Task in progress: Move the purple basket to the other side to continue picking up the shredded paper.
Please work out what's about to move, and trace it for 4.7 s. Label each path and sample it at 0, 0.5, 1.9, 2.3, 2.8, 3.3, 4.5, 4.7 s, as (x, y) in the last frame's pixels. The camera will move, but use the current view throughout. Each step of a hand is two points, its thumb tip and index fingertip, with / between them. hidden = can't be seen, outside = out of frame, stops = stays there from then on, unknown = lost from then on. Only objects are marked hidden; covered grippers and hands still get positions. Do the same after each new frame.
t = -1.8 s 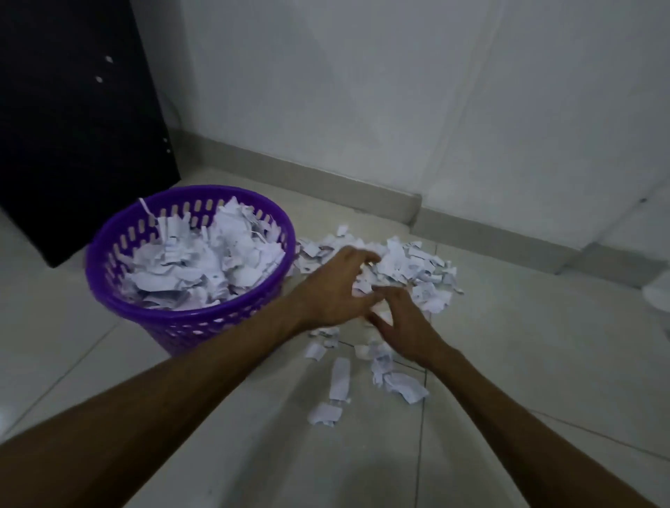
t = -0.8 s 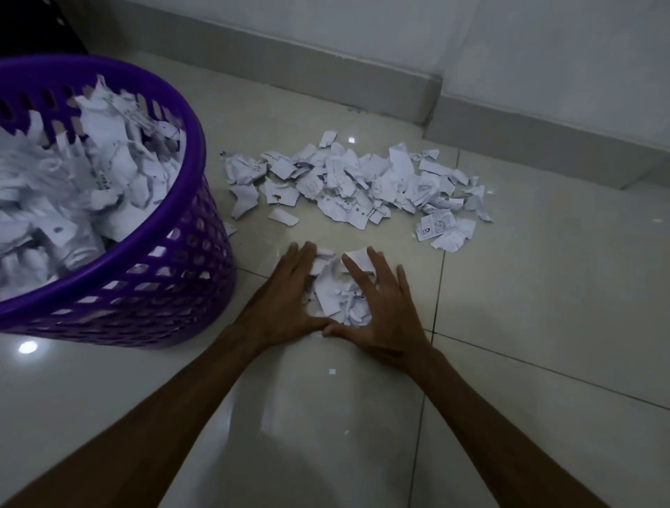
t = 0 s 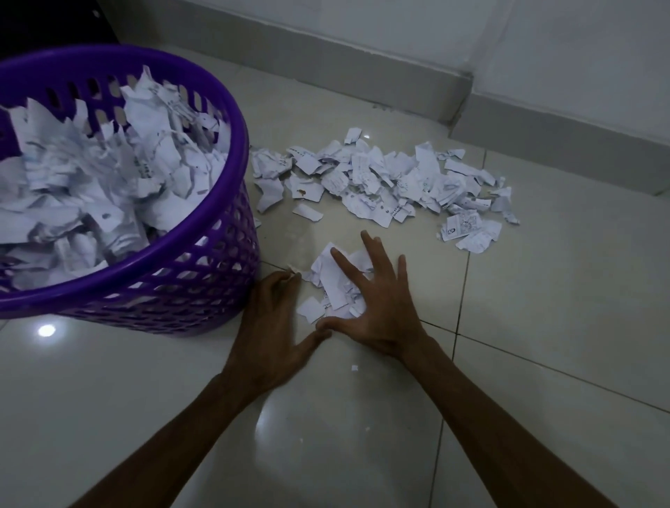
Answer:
bunch of torn white paper: (337, 285) (326, 282) (99, 26) (93, 149) hidden hidden hidden hidden
pinch of tiny white paper scraps: hidden hidden (330, 318) (330, 318) (330, 318) (349, 304) (351, 343) (349, 341)
left hand: (331, 329)/(297, 276) (323, 307)/(314, 284) (60, 83)/(4, 22) outside (276, 61)/(273, 3) (310, 288)/(303, 267) (342, 329)/(341, 317) (349, 330)/(340, 320)
right hand: (318, 324)/(338, 245) (314, 294)/(316, 262) (60, 11)/(105, 35) outside (336, 163)/(329, 171) (362, 313)/(361, 280) (349, 353)/(352, 323) (348, 340)/(349, 331)

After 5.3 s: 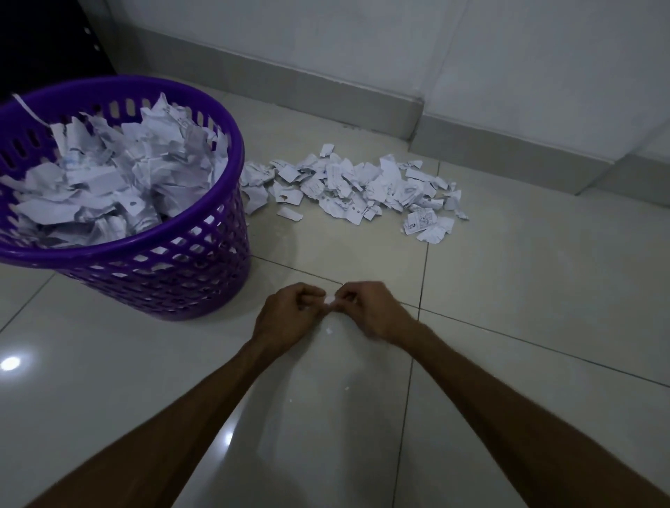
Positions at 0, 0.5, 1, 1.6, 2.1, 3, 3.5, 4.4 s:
pinch of tiny white paper scraps: (332, 300) (280, 98) (162, 112) hidden hidden hidden hidden hidden
left hand: (331, 299)/(324, 292) (303, 180)/(299, 145) (131, 120)/(122, 90) (241, 149)/(238, 110) (296, 315)/(303, 296) (295, 330)/(299, 317) (305, 325)/(308, 314) (310, 129)/(297, 88)
right hand: (330, 301)/(335, 305) (285, 103)/(283, 124) (196, 108)/(194, 120) (307, 199)/(308, 205) (320, 335)/(339, 300) (326, 318)/(334, 305) (328, 315)/(331, 317) (307, 102)/(299, 110)

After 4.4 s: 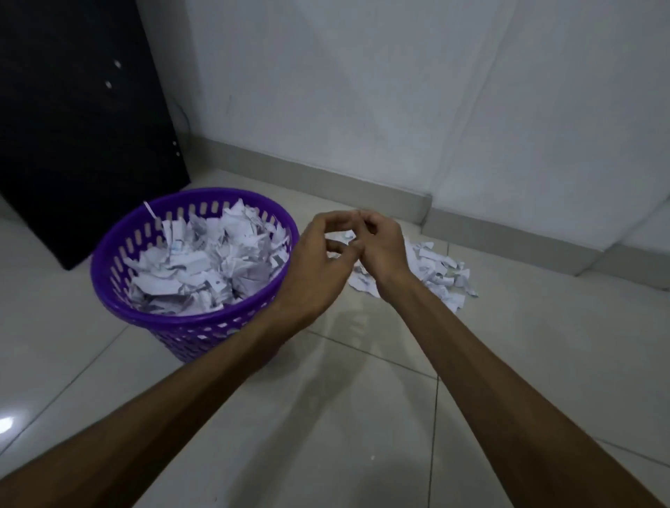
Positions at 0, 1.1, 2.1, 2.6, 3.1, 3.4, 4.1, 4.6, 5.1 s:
large bunch of torn white paper: (414, 267) (414, 267) (392, 260) (398, 257) (402, 210) (346, 168) (201, 221) (201, 236) (213, 257)
left hand: (357, 239)/(349, 213) (367, 145)/(363, 138) (380, 262)/(379, 257) (391, 255)/(389, 257) (394, 208)/(398, 203) (335, 162)/(338, 157) (193, 215)/(195, 202) (161, 219)/(154, 191) (135, 218)/(137, 206)
right hand: (351, 215)/(343, 219) (387, 224)/(386, 227) (376, 277)/(396, 248) (387, 271)/(394, 256) (391, 228)/(400, 212) (333, 183)/(346, 160) (208, 209)/(217, 175) (184, 253)/(176, 211) (190, 289)/(188, 256)

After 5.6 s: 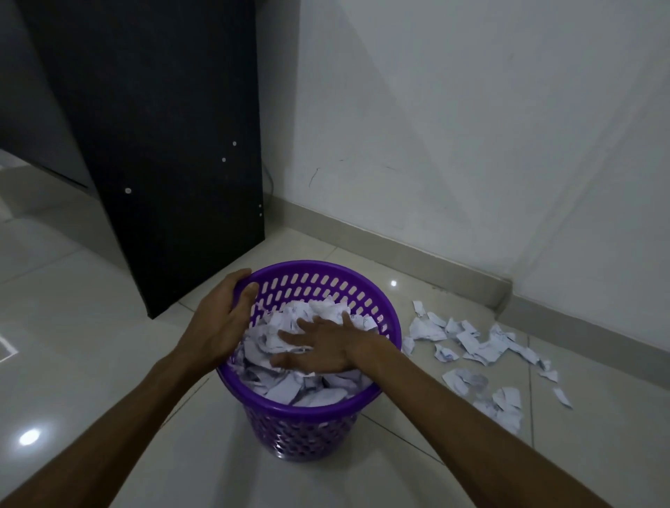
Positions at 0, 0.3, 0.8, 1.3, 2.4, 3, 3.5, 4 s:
purple plastic basket: (307, 359) (307, 359) (304, 343) (295, 322) stops
bunch of torn white paper: hidden hidden hidden hidden (481, 416) (447, 391) (435, 388) (439, 386)
left hand: (253, 283)/(249, 269) (246, 277)/(243, 272) (229, 279)/(248, 293) (305, 229)/(290, 219) (421, 361)/(391, 341) (428, 371)/(420, 345) (437, 391)/(438, 370) (447, 383)/(441, 373)
right hand: (280, 361)/(282, 328) (326, 308)/(316, 289) (383, 289)/(387, 270) (425, 268)/(414, 264) (528, 399)/(536, 384) (450, 426)/(476, 368) (424, 395)/(435, 359) (444, 386)/(438, 375)

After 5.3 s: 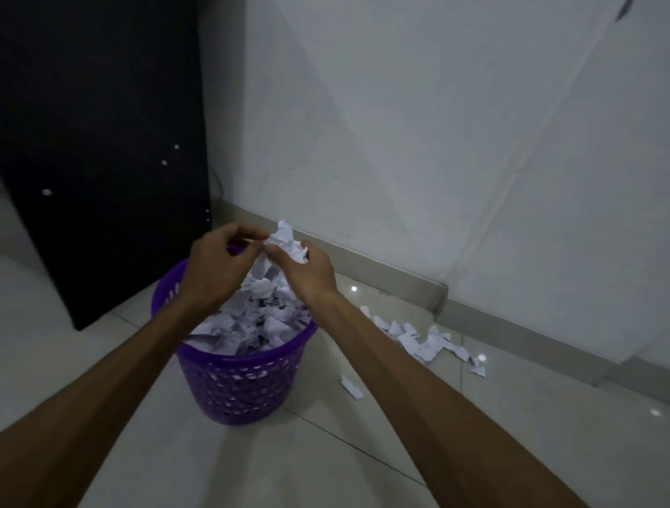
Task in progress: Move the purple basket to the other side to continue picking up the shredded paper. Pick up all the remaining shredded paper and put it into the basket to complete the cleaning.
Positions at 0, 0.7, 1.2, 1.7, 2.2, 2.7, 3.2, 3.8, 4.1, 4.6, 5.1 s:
purple plastic basket: (239, 335) (250, 331) (288, 323) (438, 331) (523, 377) (532, 387) (530, 375) stops
bunch of torn white paper: (283, 249) (260, 308) (308, 301) (490, 319) (590, 370) (594, 382) (582, 379) (582, 379) hidden hidden hidden
few small white paper scraps: (352, 388) (352, 388) (352, 388) (352, 388) (352, 388) (352, 388) (352, 388) (352, 388) (352, 388) (355, 396) (369, 425)
left hand: (260, 244)/(265, 233) (200, 283)/(171, 265) (250, 262)/(229, 243) (424, 270)/(404, 248) (519, 314)/(501, 294) (528, 330)/(504, 306) (448, 310)/(429, 288) (298, 406)/(263, 389) (303, 430)/(270, 402) (348, 392)/(342, 367) (375, 437)/(361, 401)
right hand: (265, 246)/(278, 255) (308, 267)/(308, 287) (353, 277)/(349, 284) (539, 298)/(520, 303) (639, 362)/(615, 359) (629, 366)/(616, 369) (584, 269)/(584, 261) (394, 357)/(400, 346) (405, 383)/(419, 370) (377, 395)/(376, 377) (364, 475)/(384, 421)

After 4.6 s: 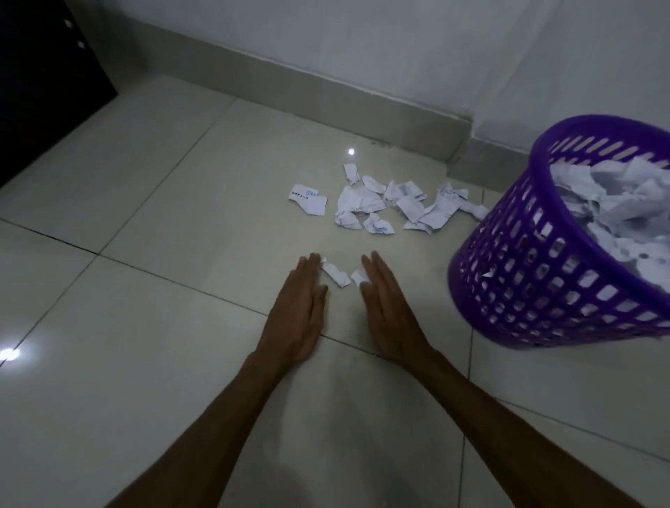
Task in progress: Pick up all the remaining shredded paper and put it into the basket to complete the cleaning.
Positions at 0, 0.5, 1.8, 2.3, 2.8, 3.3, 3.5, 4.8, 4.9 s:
few small white paper scraps: (342, 275) (358, 311) (361, 323) (357, 309) (327, 294) (332, 308) stops
left hand: (324, 284)/(314, 251) (361, 336)/(343, 293) (321, 383)/(313, 333) (316, 345)/(300, 303) (315, 301)/(308, 275) (318, 310)/(311, 281) (315, 310)/(308, 277) (318, 207)/(277, 187) (318, 206)/(278, 187)
right hand: (365, 282)/(364, 257) (348, 381)/(374, 314) (313, 476)/(364, 379) (337, 329)/(388, 286) (328, 302)/(338, 268) (342, 371)/(388, 341) (323, 347)/(372, 322) (424, 179)/(455, 177) (413, 180)/(438, 180)

